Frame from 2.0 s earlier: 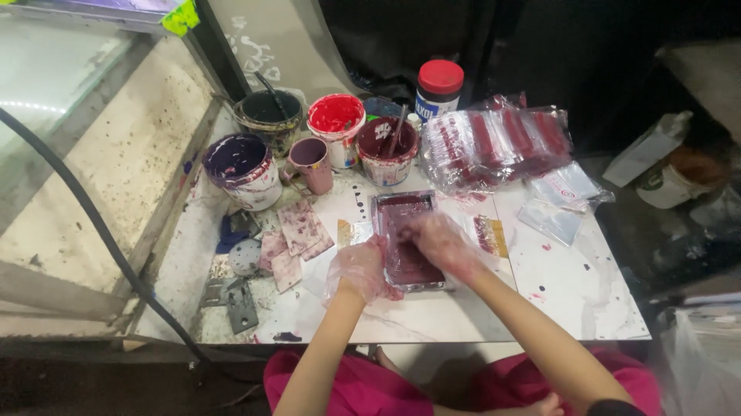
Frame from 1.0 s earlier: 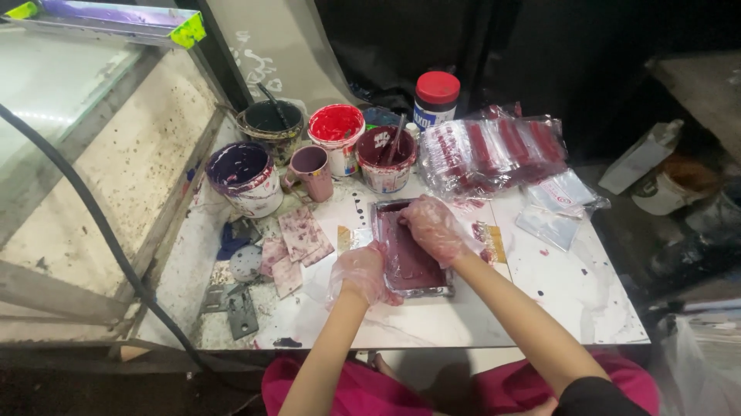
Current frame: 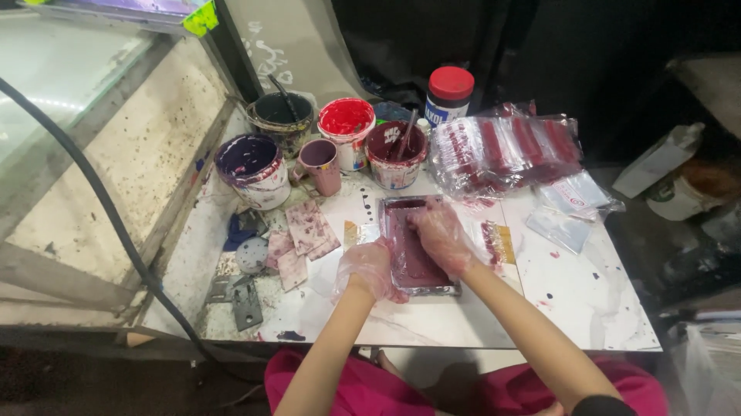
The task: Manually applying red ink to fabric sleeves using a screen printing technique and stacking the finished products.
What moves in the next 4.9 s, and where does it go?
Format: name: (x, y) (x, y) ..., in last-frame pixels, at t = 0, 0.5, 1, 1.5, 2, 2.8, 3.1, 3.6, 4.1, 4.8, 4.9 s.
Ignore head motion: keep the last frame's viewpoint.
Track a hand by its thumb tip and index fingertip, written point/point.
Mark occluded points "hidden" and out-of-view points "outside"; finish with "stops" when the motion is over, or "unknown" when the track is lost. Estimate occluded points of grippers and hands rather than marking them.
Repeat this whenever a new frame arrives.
small orange squeegee: (413, 223) (415, 246) (413, 251) (404, 232) (408, 281) (411, 268) (411, 276) (413, 259) (424, 310) (456, 305) (456, 305)
left hand: (405, 306)/(383, 251) (404, 305)/(382, 250) (399, 306)/(381, 251) (402, 296)/(379, 250) (404, 305)/(383, 250) (400, 304)/(382, 254) (401, 295)/(383, 257) (398, 305)/(380, 257) (410, 309)/(387, 249) (354, 270)/(354, 270) (352, 270)/(352, 270)
right hand: (410, 224)/(414, 227) (415, 252)/(407, 253) (413, 250)/(413, 255) (414, 231)/(406, 228) (421, 282)/(420, 285) (414, 264)/(413, 272) (421, 257)/(414, 263) (411, 247)/(411, 258) (410, 291)/(410, 286) (441, 280)/(451, 280) (442, 278)/(452, 278)

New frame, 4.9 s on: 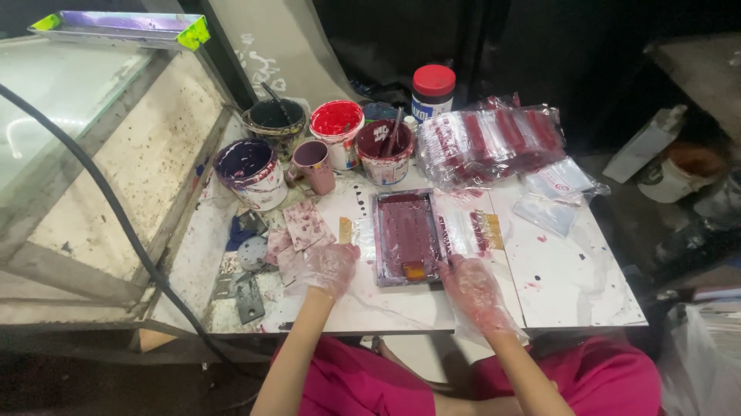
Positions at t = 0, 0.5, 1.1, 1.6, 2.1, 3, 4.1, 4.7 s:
small screen printing frame with dark red ink: (406, 237) (406, 235) (427, 221) (458, 227) (376, 236) (369, 238) stops
small orange squeegee: (413, 272) (413, 272) (413, 272) (413, 272) (413, 272) (413, 272) (350, 246) (353, 268)
left hand: (348, 264)/(348, 264) (343, 266)/(350, 260) (345, 264)/(349, 262) (360, 252)/(352, 262) (344, 239)/(340, 253) (349, 249)/(330, 249) (358, 294)/(338, 229) (358, 244)/(340, 245)
right hand: (434, 267)/(444, 268) (442, 264)/(447, 270) (464, 254)/(464, 257) (501, 266)/(507, 270) (419, 270)/(418, 272) (392, 264)/(401, 273) (368, 250)/(361, 252) (385, 255)/(364, 261)

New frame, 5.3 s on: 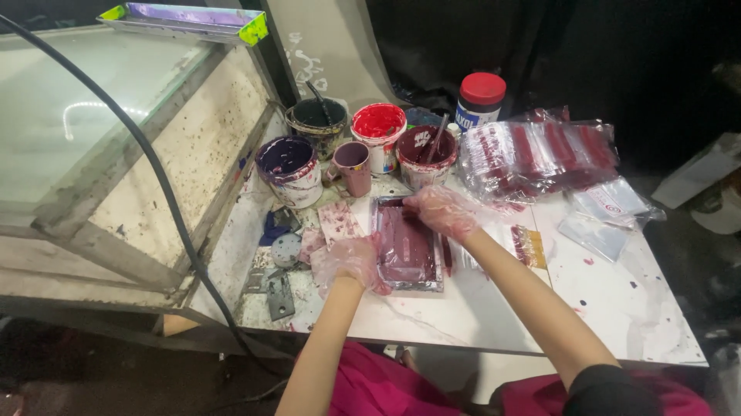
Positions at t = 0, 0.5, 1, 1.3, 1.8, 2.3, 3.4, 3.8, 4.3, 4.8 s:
small orange squeegee: (410, 210) (407, 209) (407, 228) (406, 273) (398, 210) (406, 274) (407, 247) (407, 227) (403, 242) (403, 269)
left hand: (390, 242)/(371, 253) (382, 257)/(372, 249) (378, 242)/(369, 249) (374, 256)/(372, 254) (368, 244)/(367, 247) (381, 239)/(372, 249) (371, 256)/(371, 255) stops
right hand: (419, 215)/(405, 214) (411, 208)/(402, 206) (407, 231)/(409, 235) (407, 271)/(405, 279) (395, 209)/(398, 212) (402, 264)/(400, 274) (405, 250)/(404, 253) (402, 227)/(404, 232) (405, 248)/(398, 250) (408, 264)/(389, 271)

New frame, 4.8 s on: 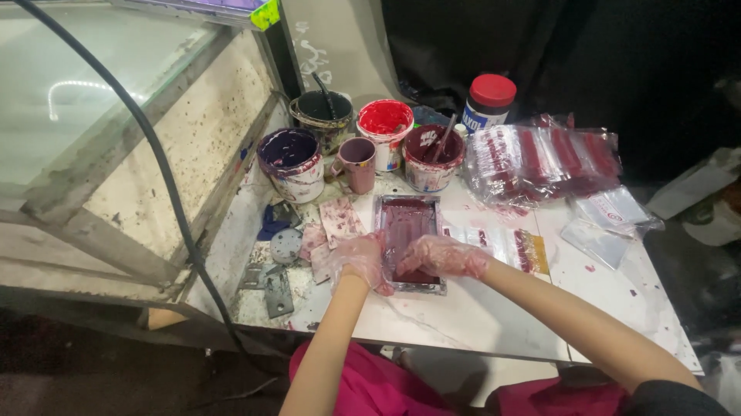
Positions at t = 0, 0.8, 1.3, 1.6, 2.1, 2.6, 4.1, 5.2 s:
small orange squeegee: (405, 272) (410, 212) (410, 209) (408, 214) (410, 251) (405, 240) (407, 211) (400, 277)
left hand: (374, 254)/(372, 254) (370, 249)/(373, 255) (370, 247)/(373, 255) (372, 246)/(373, 253) (374, 245)/(373, 253) (385, 283)/(371, 243) (370, 255)/(373, 251) (376, 245)/(377, 250)
right hand: (410, 266)/(391, 273) (420, 217)/(404, 215) (414, 213)/(402, 208) (404, 217)/(402, 218) (412, 260)/(406, 260) (410, 233)/(423, 240) (407, 207)/(401, 211) (398, 270)/(402, 280)

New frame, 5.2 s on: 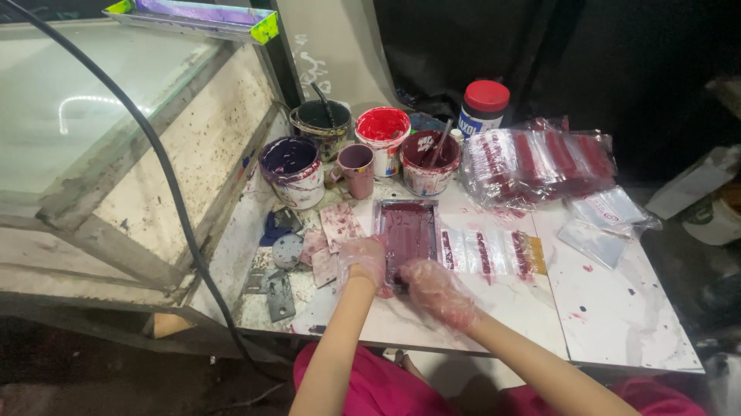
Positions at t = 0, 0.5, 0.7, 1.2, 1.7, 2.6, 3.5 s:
small orange squeegee: (401, 281) (407, 220) (406, 240) (407, 216) (405, 274) (408, 282) (408, 282)
left hand: (376, 250)/(377, 254) (369, 249)/(370, 255) (370, 252)/(370, 260) (383, 244)/(379, 251) (386, 279)/(375, 245) (405, 306)/(389, 244) (369, 259)/(380, 261)
right hand: (399, 274)/(403, 284) (407, 216)/(404, 220) (412, 243)/(407, 242) (403, 215)/(402, 227) (407, 273)/(405, 279) (498, 236)/(482, 229) (488, 244)/(470, 242)

